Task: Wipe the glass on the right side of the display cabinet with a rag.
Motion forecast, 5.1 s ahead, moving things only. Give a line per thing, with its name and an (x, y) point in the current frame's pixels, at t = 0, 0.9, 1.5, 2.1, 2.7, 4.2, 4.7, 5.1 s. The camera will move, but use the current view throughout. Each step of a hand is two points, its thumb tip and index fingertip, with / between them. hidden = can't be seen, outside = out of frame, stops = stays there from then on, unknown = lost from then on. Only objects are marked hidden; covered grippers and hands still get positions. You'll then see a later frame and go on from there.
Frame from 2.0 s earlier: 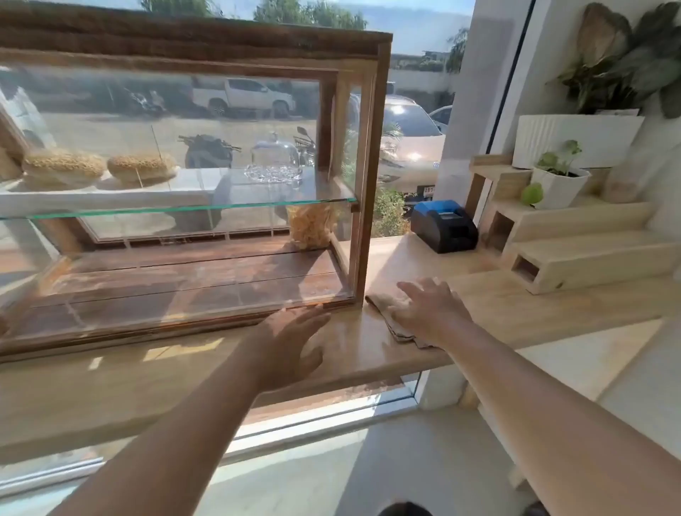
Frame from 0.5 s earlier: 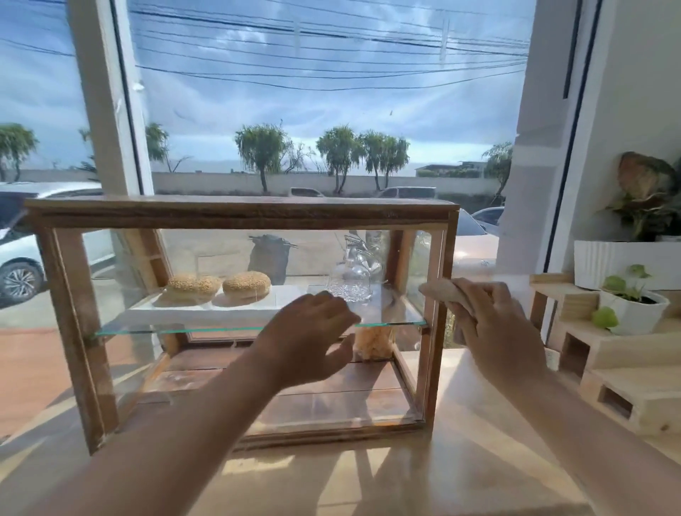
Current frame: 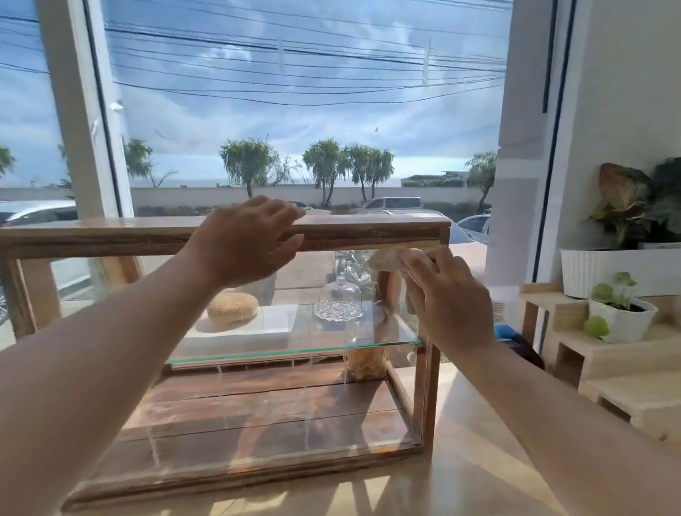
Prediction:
beige cleaning rag: (399, 262) (404, 262) (405, 302) (406, 308) (404, 323) (397, 308) (401, 319) (399, 266)
left hand: (300, 237)/(298, 212) (298, 253)/(285, 221) (299, 255)/(285, 219) (299, 253)/(284, 220) (299, 254)/(283, 222) (300, 253)/(280, 224) stops
right hand: (406, 272)/(406, 249) (406, 266)/(410, 254) (409, 314)/(412, 296) (413, 322)/(414, 304) (414, 336)/(416, 324) (408, 315)/(411, 301) (408, 333)/(410, 312) (408, 271)/(407, 256)

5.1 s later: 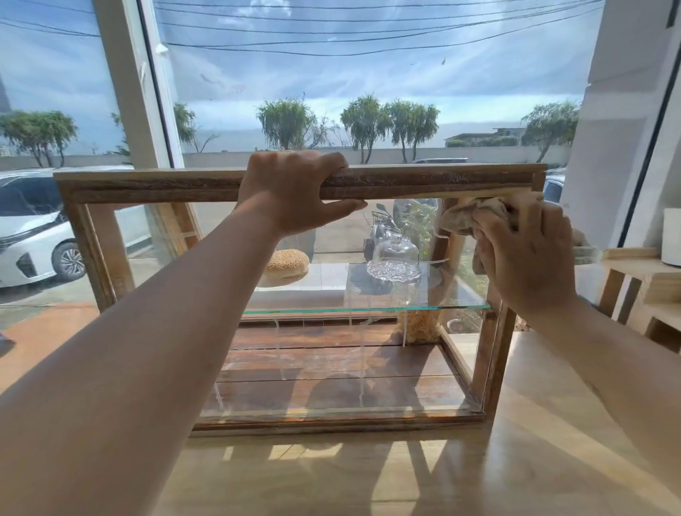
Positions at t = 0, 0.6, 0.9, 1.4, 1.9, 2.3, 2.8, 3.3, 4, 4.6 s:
beige cleaning rag: (479, 217) (484, 211) (476, 290) (479, 215) (469, 317) (474, 230) (469, 307) (466, 296) (452, 214) (426, 233)
right hand: (487, 224)/(488, 207) (491, 216)/(492, 202) (482, 305)/(483, 287) (486, 219)/(493, 209) (482, 324)/(482, 316) (479, 240)/(489, 233) (472, 316)/(475, 306) (472, 304)/(474, 293) (459, 220)/(459, 202) (434, 243)/(433, 231)

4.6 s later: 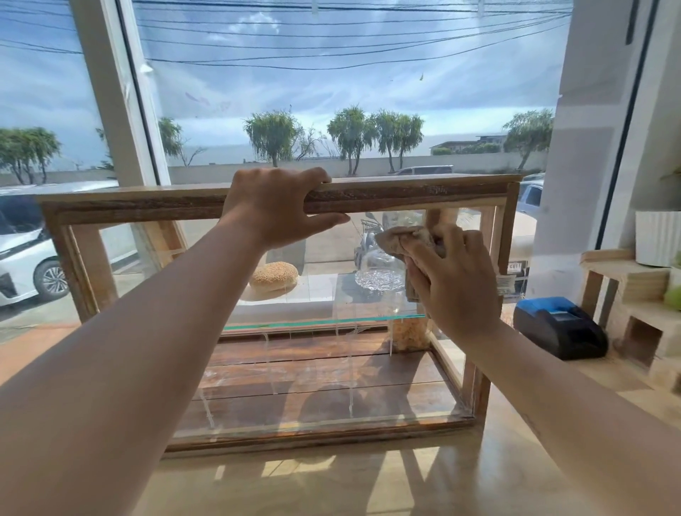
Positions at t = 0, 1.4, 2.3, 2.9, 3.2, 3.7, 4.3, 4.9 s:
beige cleaning rag: (410, 244) (412, 236) (414, 313) (412, 296) (404, 239) (409, 285) (404, 307) (399, 270)
left hand: (347, 216)/(328, 181) (298, 244)/(301, 176) (312, 225)/(302, 171) stops
right hand: (417, 253)/(416, 242) (418, 246)/(421, 234) (413, 336)/(408, 319) (413, 307)/(410, 283) (412, 245)/(405, 225) (411, 298)/(403, 268) (402, 320)/(393, 293) (398, 288)/(395, 258)

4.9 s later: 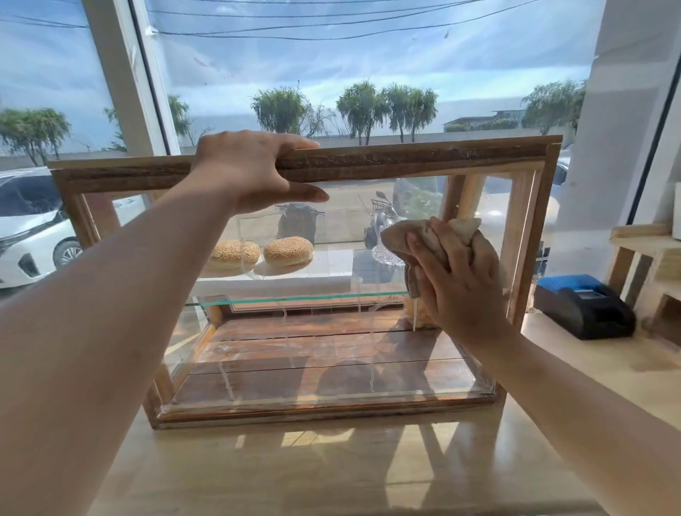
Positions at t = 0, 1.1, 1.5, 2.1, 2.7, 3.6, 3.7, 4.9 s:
beige cleaning rag: (424, 241) (417, 256) (422, 283) (432, 240) (423, 276) (411, 218) (411, 219) (414, 291)
right hand: (421, 261)/(419, 229) (406, 284)/(405, 245) (428, 308)/(412, 271) (441, 256)/(430, 226) (443, 293)/(422, 266) (429, 237)/(414, 207) (427, 241)/(412, 209) (432, 310)/(415, 284)

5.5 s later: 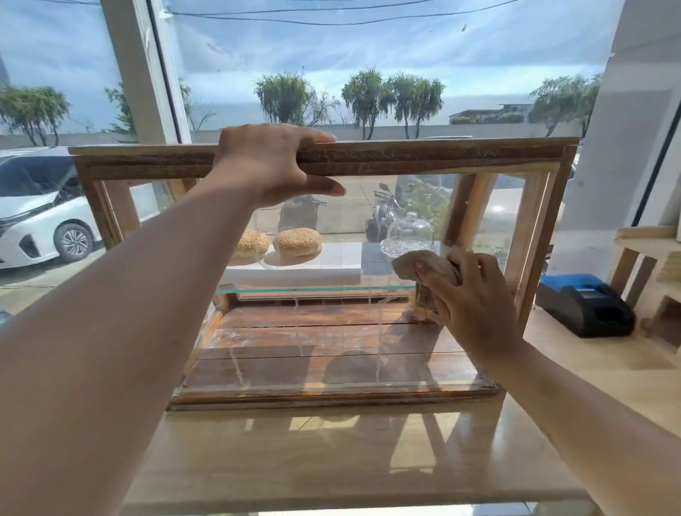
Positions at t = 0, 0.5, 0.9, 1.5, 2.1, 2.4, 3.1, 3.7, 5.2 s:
beige cleaning rag: (428, 271) (439, 200) (436, 334) (381, 257) (375, 280) (410, 216) (394, 214) (401, 211) (391, 368)
right hand: (437, 292)/(429, 265) (449, 206)/(447, 190) (455, 353)/(440, 335) (381, 258)/(386, 253) (376, 281)/(375, 277) (407, 220)/(408, 213) (391, 214)/(387, 195) (409, 214)/(399, 188) (374, 359)/(378, 369)

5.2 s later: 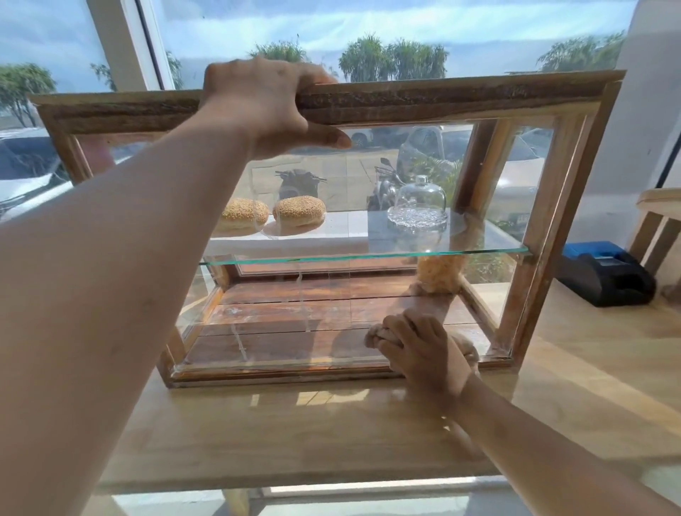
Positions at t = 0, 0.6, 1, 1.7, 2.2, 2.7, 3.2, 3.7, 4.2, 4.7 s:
beige cleaning rag: (402, 340) (402, 331) (388, 281) (384, 319) (383, 316) (380, 279) (396, 226) (400, 319) (410, 156) (451, 177)
right hand: (383, 332)/(387, 342) (403, 336)/(383, 315) (376, 285)/(364, 260) (364, 327)/(355, 302) (378, 314)/(360, 299) (370, 291)/(359, 266) (393, 234)/(382, 203) (394, 333)/(376, 308) (402, 166)/(405, 129) (443, 199)/(449, 155)

